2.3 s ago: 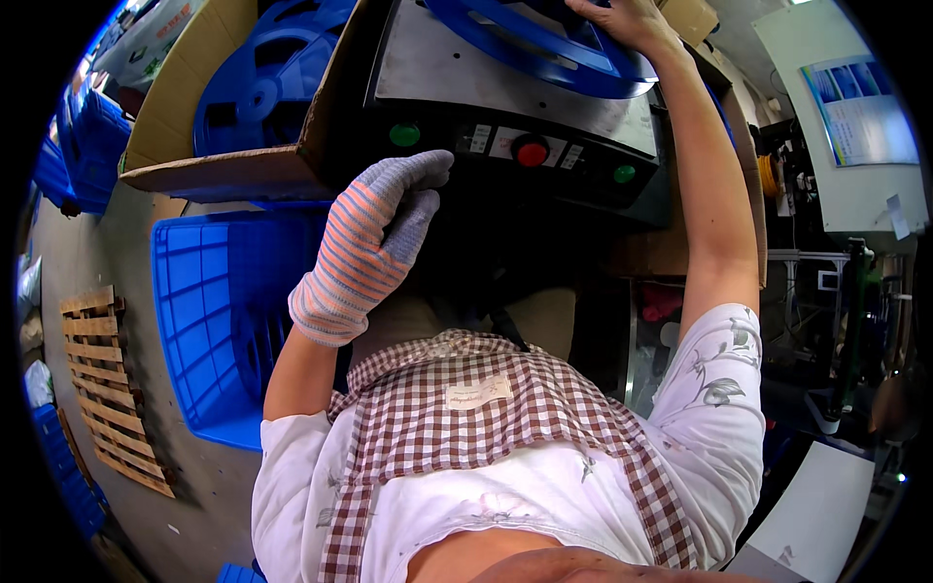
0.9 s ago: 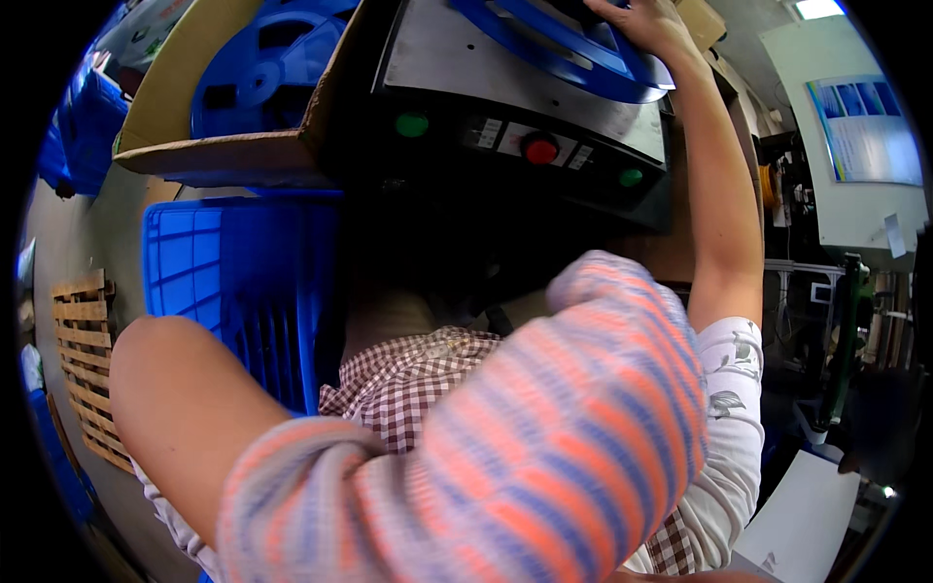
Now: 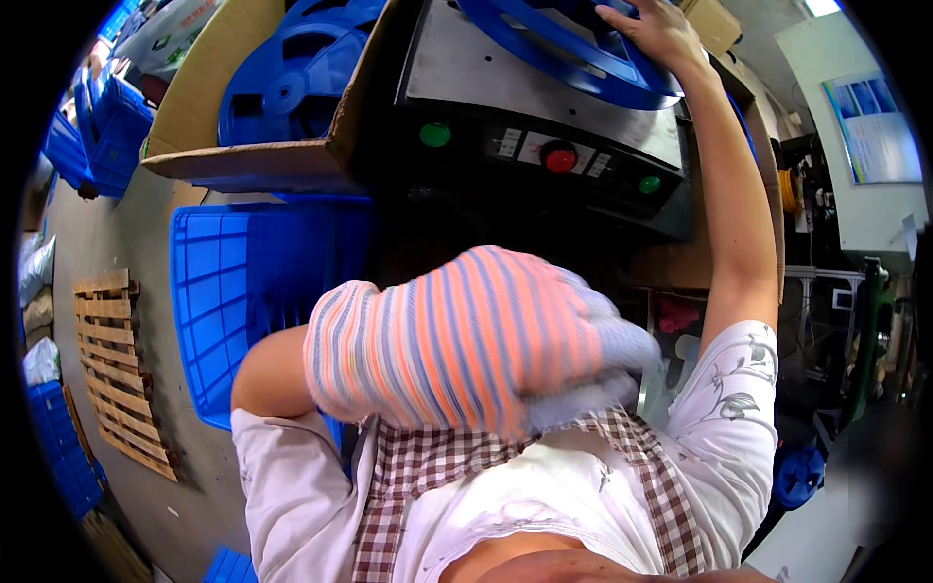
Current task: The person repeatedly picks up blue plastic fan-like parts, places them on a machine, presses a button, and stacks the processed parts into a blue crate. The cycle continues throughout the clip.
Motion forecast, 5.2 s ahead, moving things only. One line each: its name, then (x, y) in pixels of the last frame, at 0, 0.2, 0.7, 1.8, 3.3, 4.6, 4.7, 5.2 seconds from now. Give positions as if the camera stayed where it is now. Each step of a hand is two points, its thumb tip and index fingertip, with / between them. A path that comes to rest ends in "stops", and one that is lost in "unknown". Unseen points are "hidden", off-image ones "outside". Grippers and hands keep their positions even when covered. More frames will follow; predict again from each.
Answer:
blue plastic reel: (571, 29) (571, 29) (578, 33) (575, 12) (132, 327) hidden hidden hidden
blue plastic reel half: hidden hidden hidden (714, 216) (797, 296) (810, 276) (796, 267) (734, 230)
blue plastic reel half: (284, 92) (284, 92) (284, 92) (284, 92) hidden (313, 79) (310, 67) (223, 157)
left hand: (614, 387)/(631, 361) (544, 307)/(573, 290) (491, 251)/(511, 236) (385, 145)/(397, 103) (73, 361)/(68, 346) (269, 74)/(305, 43) (261, 68)/(299, 31) (270, 142)/(258, 76)
right hand: (604, 12)/outside (602, 10)/outside (603, 18)/(616, 0) (716, 221)/(737, 219) (783, 353)/(762, 290) (782, 296)/(780, 271) (774, 279)/(786, 259) (714, 251)/(722, 201)

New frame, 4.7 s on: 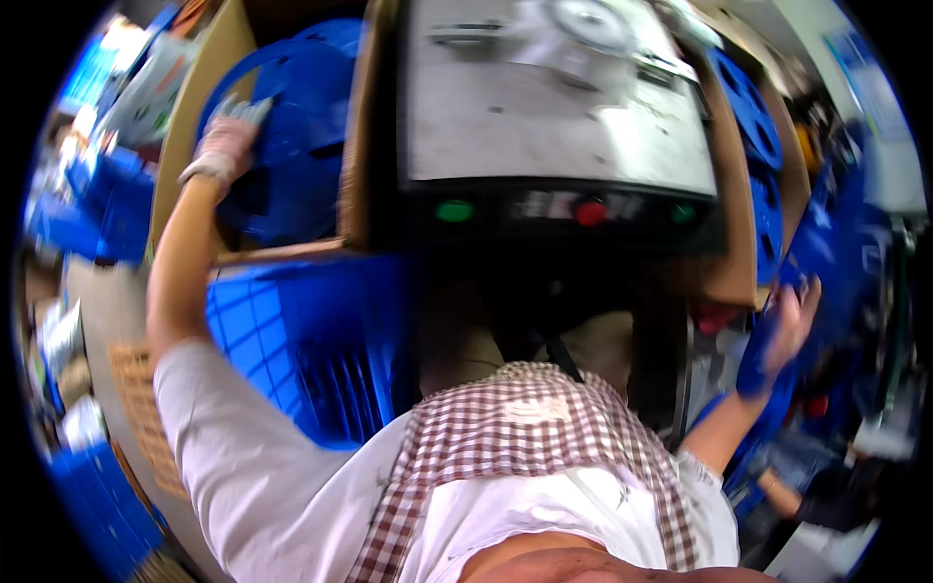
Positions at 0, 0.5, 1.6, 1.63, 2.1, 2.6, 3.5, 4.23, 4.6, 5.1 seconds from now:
blue plastic reel half: (809, 262) (739, 243) (616, 258) (609, 243) (611, 38) outside (567, 8) (567, 8) (567, 8) (581, 6)
blue plastic reel half: (284, 134) (232, 325) (504, 260) (493, 250) (595, 67) (558, 28) (556, 34) (556, 34) (556, 34) (573, 33)
blue plastic reel half: hidden hidden hidden hidden hidden hidden (749, 200) (749, 200) (735, 196) (811, 226)
left hand: (237, 146)/(262, 99) (267, 289)/(230, 218) (592, 297)/(571, 219) (592, 299)/(572, 221) (462, 16)/(496, 4) (466, 29)/(473, 7) (459, 115)/(441, 62) (394, 135)/(372, 94) (462, 102)/(470, 50) (519, 45)/(552, 10)
right hand: (785, 283)/(798, 256) (717, 275)/(725, 214) (620, 293)/(632, 191) (624, 294)/(637, 191) (639, 45)/(641, 2) (596, 1)/outside (668, 162)/(694, 130) (724, 147)/(725, 137) (722, 179)/(746, 184) (814, 255)/(810, 238)

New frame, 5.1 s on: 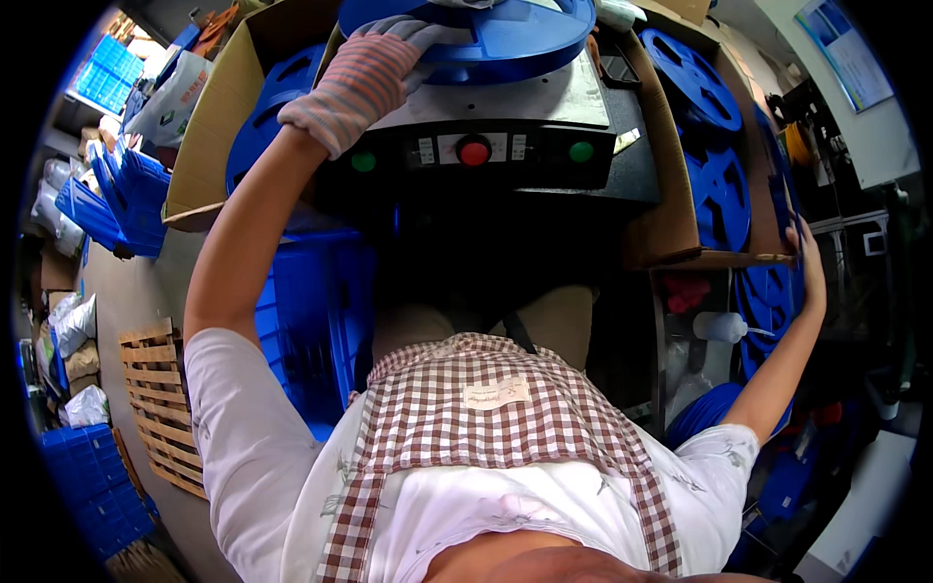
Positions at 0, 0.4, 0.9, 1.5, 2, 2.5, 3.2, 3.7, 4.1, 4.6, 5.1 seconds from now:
blue plastic reel half: (474, 17) (472, 9) (175, 368) hidden hidden hidden hidden hidden hidden hidden hidden
blue plastic reel half: (474, 44) (474, 32) (191, 374) hidden hidden hidden hidden hidden hidden hidden hidden
blue plastic reel half: (784, 197) (776, 264) (795, 255) (780, 230) (804, 244) (803, 238) (460, 265) (525, 253) (499, 234) (515, 51) (516, 28)
blue plastic reel half: hidden hidden hidden (302, 134) (310, 144) (259, 87) (331, 244) (384, 238) (382, 219) (515, 81) (518, 58)
left hand: (412, 64)/(433, 27) (411, 24)/(424, 15) (117, 376)/(111, 359) (232, 322)/(222, 309) (268, 159)/(290, 111) (241, 107)/(230, 70) (400, 262)/(374, 173) (463, 286)/(411, 183) (464, 280)/(436, 195) (377, 65)/(396, 47) (415, 74)/(438, 57)
right hand: (791, 227)/(788, 214) (763, 317)/(747, 273) (783, 333)/(751, 240) (762, 333)/(722, 238) (784, 307)/(759, 241) (787, 300)/(749, 234) (460, 285)/(468, 170) (498, 276)/(510, 165) (499, 260)/(519, 153) (553, 53)/(560, 5) (523, 16)/outside

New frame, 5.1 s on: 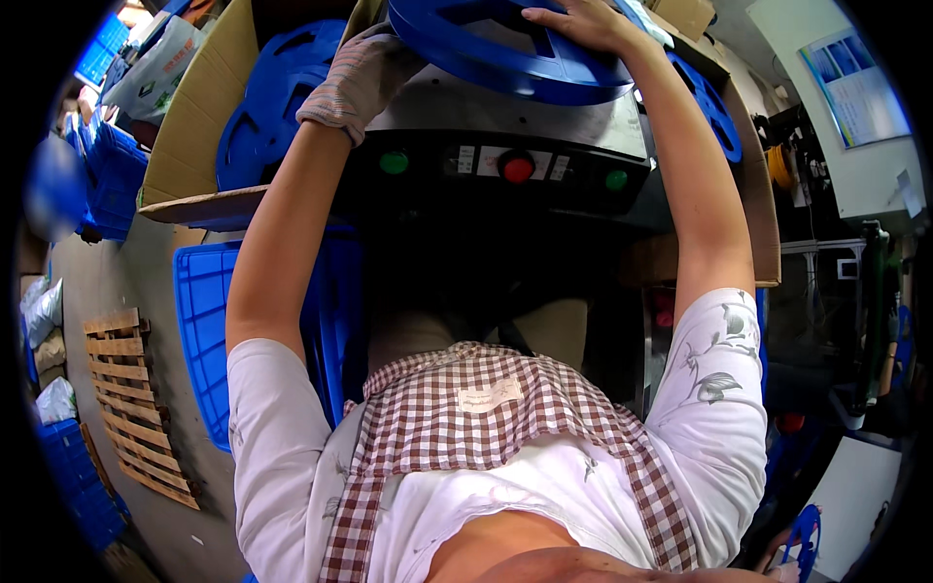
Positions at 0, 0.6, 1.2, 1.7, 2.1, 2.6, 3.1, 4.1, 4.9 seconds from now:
blue plastic reel half: (513, 22) (515, 22) (515, 22) (515, 22) (515, 22) (526, 10) (142, 399) hidden hidden
blue plastic reel half: (507, 51) (511, 49) (511, 49) (511, 49) (511, 49) (521, 39) (159, 402) hidden hidden
blue plastic reel half: hidden (715, 220) (715, 220) (715, 220) (705, 205) (759, 208) (806, 309) (824, 214) (819, 191)
blue plastic reel half: (280, 109) (280, 109) (280, 109) (280, 109) (280, 109) (280, 109) (270, 131) (261, 150) (164, 125)
left hand: (399, 64)/(425, 46) (391, 157)/(348, 106) (352, 200)/(351, 165) (334, 212)/(340, 177) (365, 183)/(384, 143) (430, 27)/(449, 4) (107, 402)/(77, 361) (219, 172)/(212, 144) (149, 88)/(149, 54)
right hand: (526, 11)/outside (609, 174)/(645, 130) (704, 168)/(713, 161) (672, 146)/(687, 140) (684, 180)/(713, 180) (751, 185)/(753, 179) (812, 310)/(791, 260) (820, 273)/(788, 215) (817, 261)/(768, 198)

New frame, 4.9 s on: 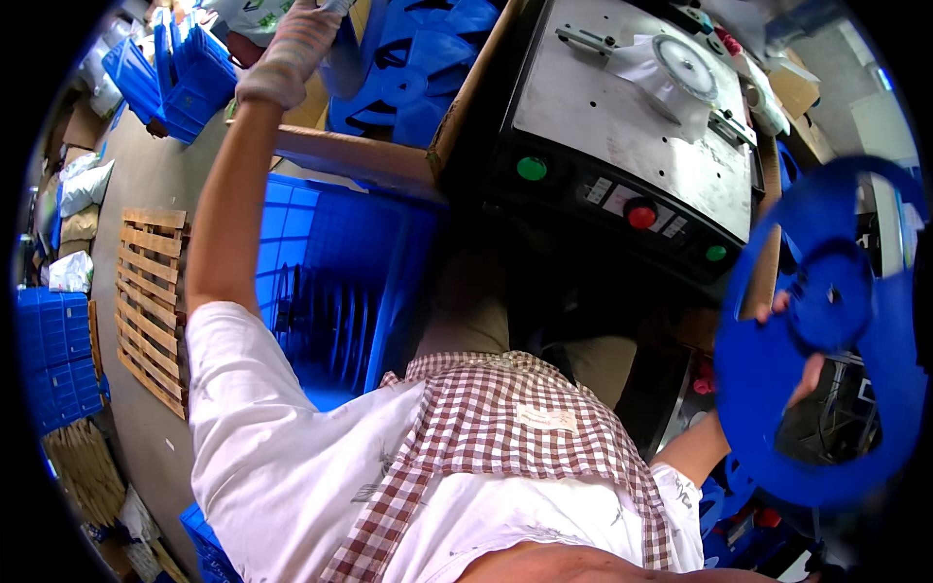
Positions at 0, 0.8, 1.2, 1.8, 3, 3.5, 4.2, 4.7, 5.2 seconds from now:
blue plastic reel half: (834, 299) (708, 390) (717, 376) (732, 349) (678, 74) (679, 81) (679, 81) (679, 81) (700, 67)
blue plastic reel half: (338, 36) (545, 227) (573, 238) (595, 235) (662, 95) (668, 105) (668, 105) (668, 105) (691, 82)
row of blue plastic reels: (324, 324) (324, 324) (324, 324) (324, 324) (324, 324) (324, 324) (340, 320) (368, 304) (314, 302)
left hand: (347, 4)/outside (631, 308)/(632, 217) (637, 311)/(645, 231) (635, 292)/(646, 234) (535, 68)/(551, 52) (513, 150)/(491, 89) (380, 325)/(357, 311) (382, 322)/(367, 308) (313, 326)/(305, 322)
right hand: (816, 357)/(796, 293) (684, 317)/(719, 236) (679, 314)/(700, 232) (666, 295)/(694, 219) (682, 62)/(699, 31) (704, 236)/(738, 212) (759, 153)/(775, 120) (785, 145)/(787, 111) (780, 119)/(773, 95)

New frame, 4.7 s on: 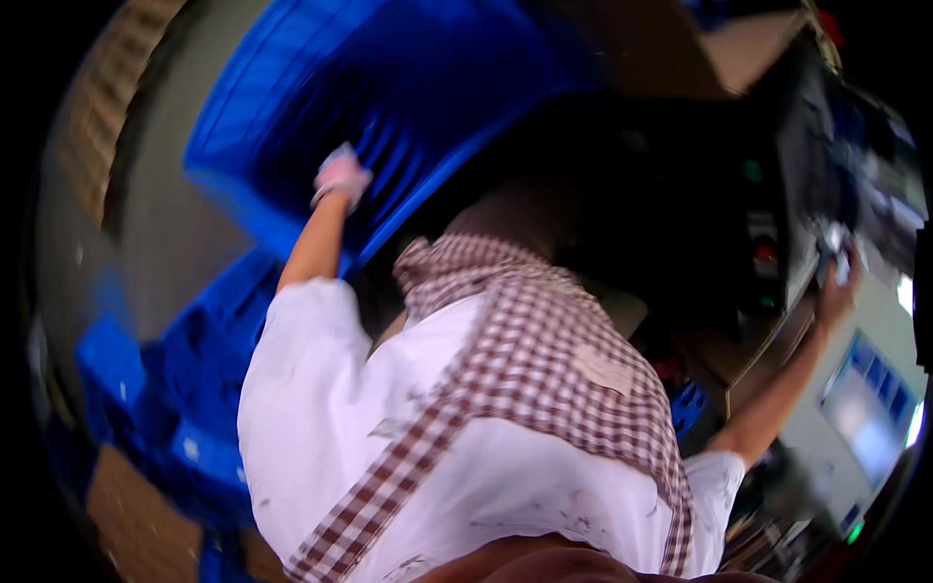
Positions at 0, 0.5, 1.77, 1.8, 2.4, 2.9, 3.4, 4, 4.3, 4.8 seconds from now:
blue plastic reel half: (853, 182) (827, 163) (400, 189) (397, 192) hidden hidden hidden hidden hidden hidden
blue plastic reel half: (831, 182) (813, 163) (390, 176) (386, 180) hidden hidden hidden hidden hidden hidden
row of blue plastic reels: (357, 146) (282, 127) (322, 110) (320, 108) hidden hidden hidden hidden hidden hidden
blue plastic reel half: hidden hidden hidden hidden (664, 412) (664, 412) (649, 401) (681, 447) (708, 454) (712, 434)
left hand: (356, 172)/(343, 150) (269, 154)/(259, 147) (334, 151)/(333, 126) (337, 146)/(332, 126) (525, 176)/(529, 165) (438, 121)/(426, 110) (553, 206)/(545, 200) (617, 291)/(615, 286) (660, 357)/(664, 349) (701, 364)/(694, 359)
right hand: (834, 252)/(850, 236) (835, 228)/(842, 213) (447, 148)/(423, 147) (436, 153)/(412, 154) (570, 220)/(568, 203) (645, 347)/(649, 338) (608, 370)/(628, 384) (673, 441)/(678, 445) (694, 509)/(690, 502) (679, 493)/(679, 480)

